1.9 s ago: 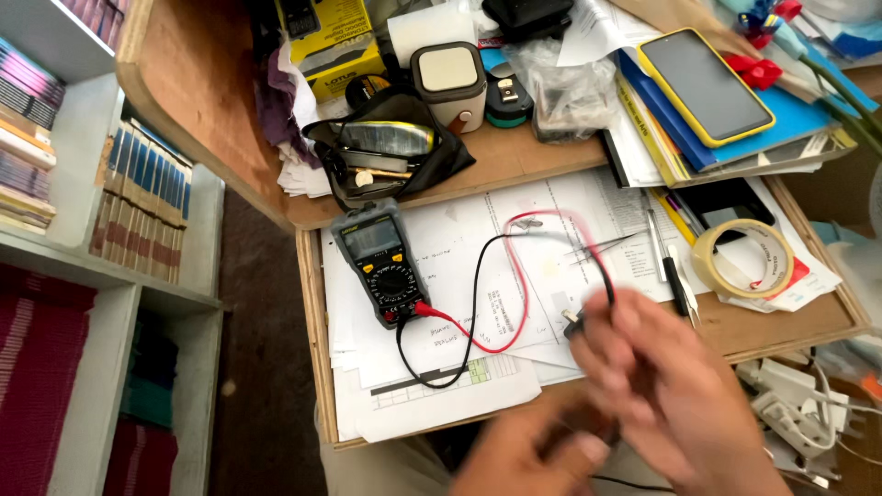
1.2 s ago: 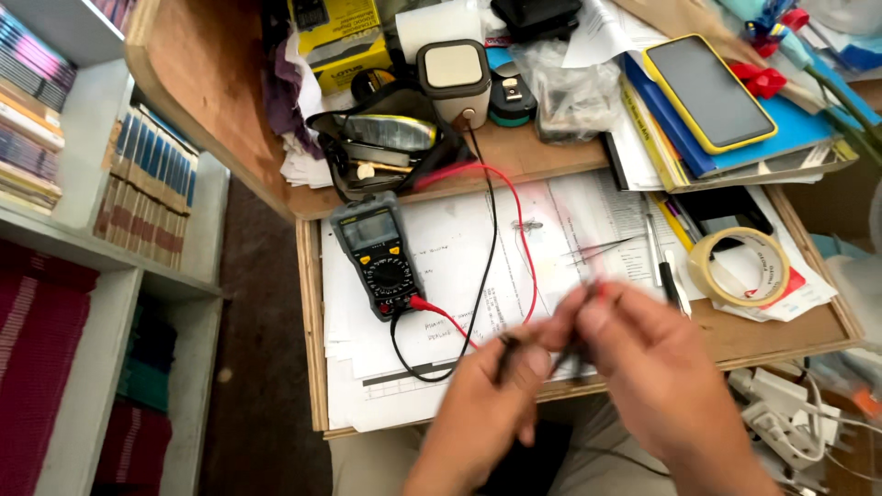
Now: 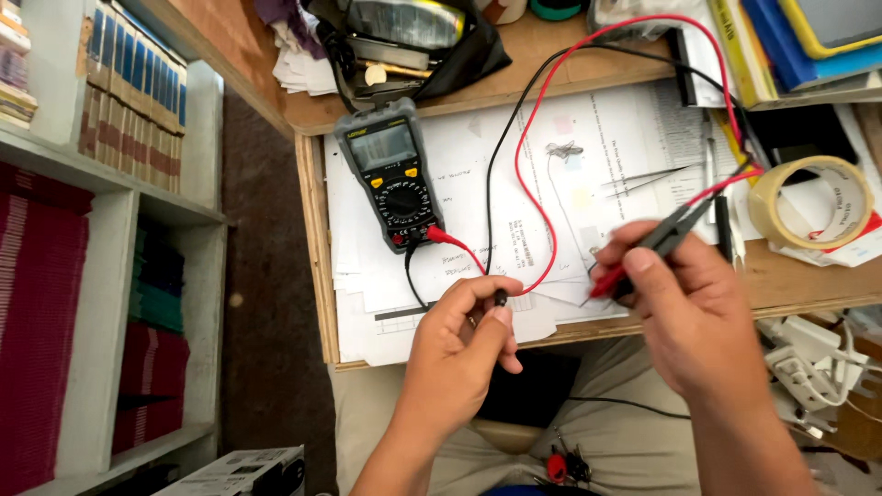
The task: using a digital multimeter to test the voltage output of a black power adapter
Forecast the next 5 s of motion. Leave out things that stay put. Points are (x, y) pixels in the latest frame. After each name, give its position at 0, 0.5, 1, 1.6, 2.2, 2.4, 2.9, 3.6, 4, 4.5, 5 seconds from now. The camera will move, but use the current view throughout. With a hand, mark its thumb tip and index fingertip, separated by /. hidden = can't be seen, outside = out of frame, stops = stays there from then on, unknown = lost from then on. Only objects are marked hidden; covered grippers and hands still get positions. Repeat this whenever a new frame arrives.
red multimeter probe: (641, 252) (612, 212) (642, 211) (634, 229) (614, 241) (635, 251) (631, 228) (632, 174) (595, 220) (582, 208) (675, 226)
black multimeter probe: (659, 251) (665, 231) (671, 210) (658, 222) (638, 231) (657, 227) (686, 201) (622, 175) (565, 226) (556, 237) (530, 224)
black power adapter's cable with barrel plug: (499, 298) (541, 283) (533, 272) (532, 270) (542, 281) (542, 279) (551, 281) (547, 289) (546, 284) (545, 288) (531, 280)
left hand: (503, 310)/(521, 290) (550, 297)/(555, 273) (550, 285)/(539, 266) (554, 283)/(536, 266) (549, 280)/(550, 273) (548, 277)/(547, 276) (561, 289)/(561, 271) (554, 291)/(562, 275) (553, 290)/(560, 275) (557, 289)/(559, 295) (535, 278)/(540, 297)
right hand: (638, 253)/(620, 237) (582, 241)/(598, 223) (601, 205)/(601, 224) (586, 232)/(608, 225) (569, 249)/(577, 242) (634, 231)/(605, 248) (629, 224)/(618, 206) (569, 193)/(583, 166) (559, 208)/(535, 220) (544, 221)/(540, 235) (766, 178)/(668, 191)

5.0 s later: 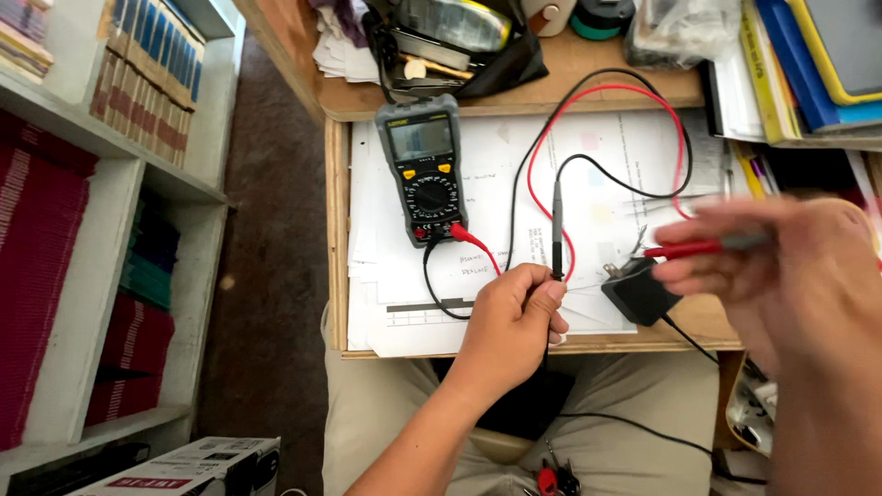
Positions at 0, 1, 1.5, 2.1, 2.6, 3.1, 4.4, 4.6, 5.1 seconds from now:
red multimeter probe: (706, 247) (648, 293) (646, 292) (646, 292) (646, 295) (650, 300) stops
black multimeter probe: (557, 231) (542, 209) (545, 209) (547, 208) (547, 209) (555, 213) stops
black power adapter's cable with barrel plug: (551, 287) (566, 266) (569, 268) (569, 270) (570, 272) (579, 282) stops
left hand: (556, 285)/(558, 304) (564, 258)/(568, 272) (565, 258)/(576, 267) (565, 257)/(576, 266) (567, 259)/(575, 269) (575, 267)/(581, 276) stops
right hand: (804, 208)/(700, 213) (628, 287)/(646, 279) (627, 286)/(648, 280) (627, 288)/(642, 280) (623, 290)/(643, 284) (636, 299)/(649, 290) stops

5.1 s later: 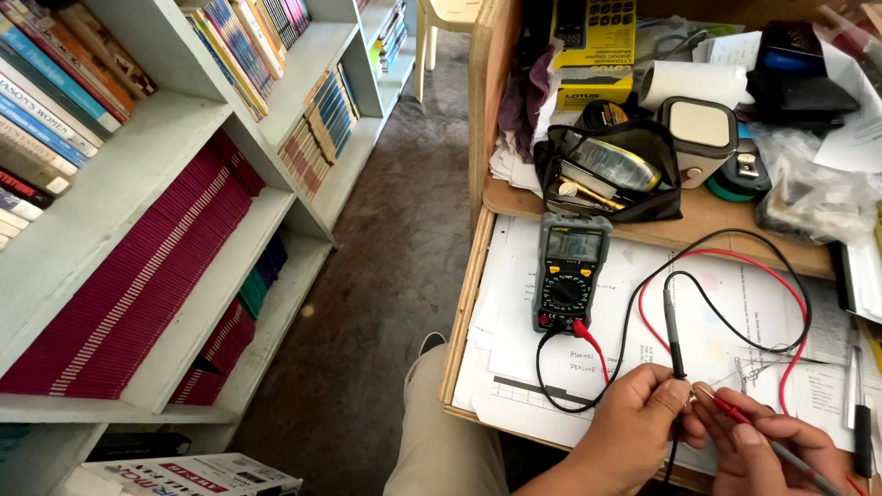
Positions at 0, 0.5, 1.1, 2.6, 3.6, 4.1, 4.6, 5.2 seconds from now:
red multimeter probe: (765, 440) (764, 438) (760, 438) (748, 426) (779, 455) (745, 456) (748, 463) (733, 460)
black multimeter probe: (671, 331) (671, 332) (670, 331) (660, 321) (714, 331) (682, 331) (678, 338) (648, 346)
black power adapter's cable with barrel plug: (685, 398) (686, 399) (685, 398) (673, 381) (703, 389) (669, 390) (672, 398) (654, 398)
left hand: (685, 384)/(689, 396) (685, 383)/(689, 397) (684, 383)/(690, 396) (670, 372)/(677, 383) (712, 389)/(701, 400) (676, 393)/(661, 406) (683, 401)/(669, 411) (659, 398)/(666, 410)
right hand: (747, 431)/(764, 428) (744, 435)/(761, 430) (743, 429)/(757, 432) (724, 414)/(739, 413) (751, 432)/(771, 440) (710, 434)/(731, 438) (716, 439)/(736, 448) (703, 438)/(718, 445)

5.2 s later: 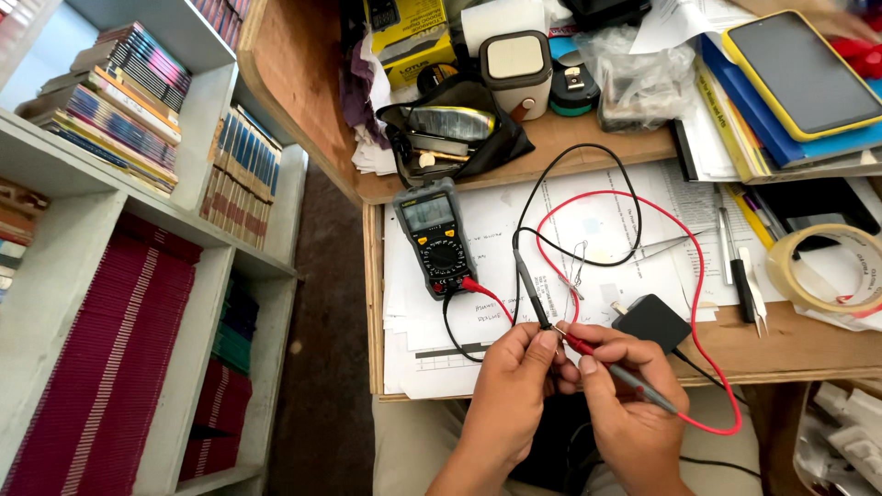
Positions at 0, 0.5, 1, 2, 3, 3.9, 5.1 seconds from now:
red multimeter probe: (616, 369) (653, 357) (679, 330) (645, 286) (698, 267) (637, 252) (624, 309)
black multimeter probe: (531, 289) (526, 290) (544, 269) (533, 272) (564, 318) stops
black power adapter's cable with barrel plug: (551, 335) (540, 348) (568, 321) (554, 340) (551, 311) (533, 321) (534, 324)
thin tangled bare wire: (572, 287) (572, 287) (586, 268) (616, 227) hidden hidden (574, 290)
left hand: (554, 333)/(565, 342) (545, 330)/(542, 345) (572, 306)/(575, 324) (551, 311)/(563, 283) (563, 276)/(582, 251) (534, 242)/(563, 250) (568, 314)/(579, 334)
right hand: (589, 358)/(600, 360) (624, 345)/(629, 336) (637, 326)/(637, 298) (629, 286)/(605, 276) (683, 246)/(639, 240) (619, 263)/(609, 248) (609, 310)/(579, 283)

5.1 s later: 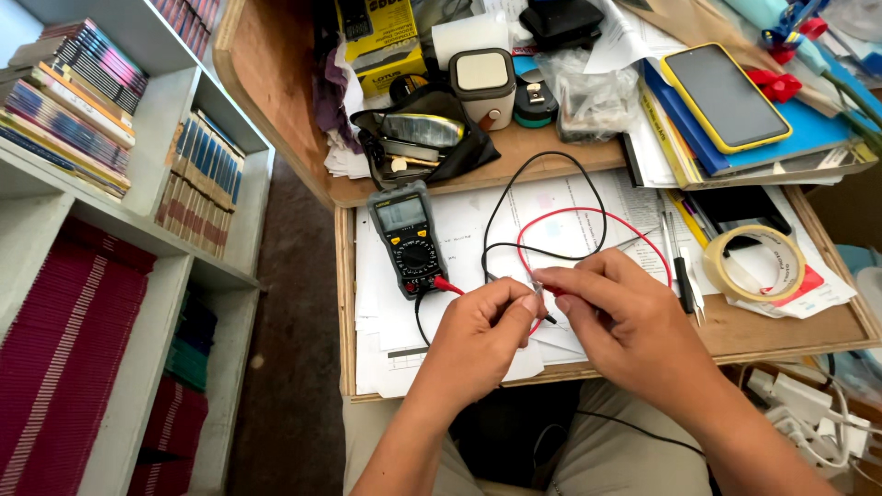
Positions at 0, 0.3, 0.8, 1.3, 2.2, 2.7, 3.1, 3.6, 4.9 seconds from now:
red multimeter probe: (579, 296) (583, 304) (603, 333) (604, 320) (606, 283) (611, 316) (605, 294) (581, 295) (555, 242)
black power adapter's cable with barrel plug: (499, 314) (495, 319) (501, 315) (491, 313) (514, 308) (520, 294) (535, 332) (531, 336) (519, 315)
thin tangled bare wire: (535, 282) (527, 277) (537, 275) (528, 286) (556, 235) (563, 261) (560, 237) (544, 242) (506, 229)
left hand: (530, 303)/(540, 322) (530, 302)/(540, 315) (531, 312)/(530, 331) (533, 301)/(524, 326) (551, 295)/(554, 306) (565, 281)/(564, 291) (581, 323)/(583, 328) (582, 335)/(575, 349) (550, 293)/(566, 293)
right hand: (565, 298)/(538, 274) (567, 304)/(541, 274) (576, 331)/(545, 325) (576, 325)/(550, 309) (607, 277)/(583, 245) (622, 313)/(586, 276) (609, 279)/(585, 247) (583, 283)/(587, 270) (537, 241)/(527, 218)

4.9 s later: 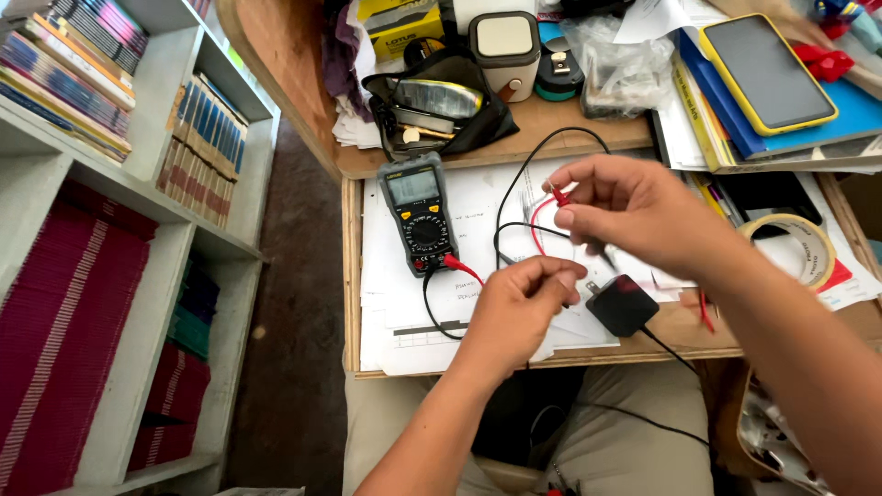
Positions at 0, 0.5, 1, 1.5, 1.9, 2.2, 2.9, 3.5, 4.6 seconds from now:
red multimeter probe: (579, 220) (539, 163) (514, 208) (514, 208) (529, 205) (584, 177) (590, 182) (582, 194) (585, 198)
black power adapter's cable with barrel plug: (535, 296) (518, 276) (512, 278) (504, 289) (491, 278) (495, 255) (493, 244) (486, 245) (490, 280)
thin tangled bare wire: (531, 204) (501, 155) (471, 194) (471, 194) (471, 194) hidden hidden hidden hidden
left hand: (569, 275)/(586, 275) (533, 239)/(551, 231) (520, 249)/(527, 235) (523, 275)/(520, 248) (503, 239)/(500, 206) (501, 208)/(498, 187) (534, 215)/(540, 208) stops
right hand: (559, 219)/(549, 194) (526, 166)/(510, 133) (563, 198)/(555, 182) (560, 219)/(547, 208) (540, 200)/(536, 205) (596, 176)/(606, 177) (630, 171)/(600, 173) (620, 186)/(597, 188) (621, 199)/(597, 190)

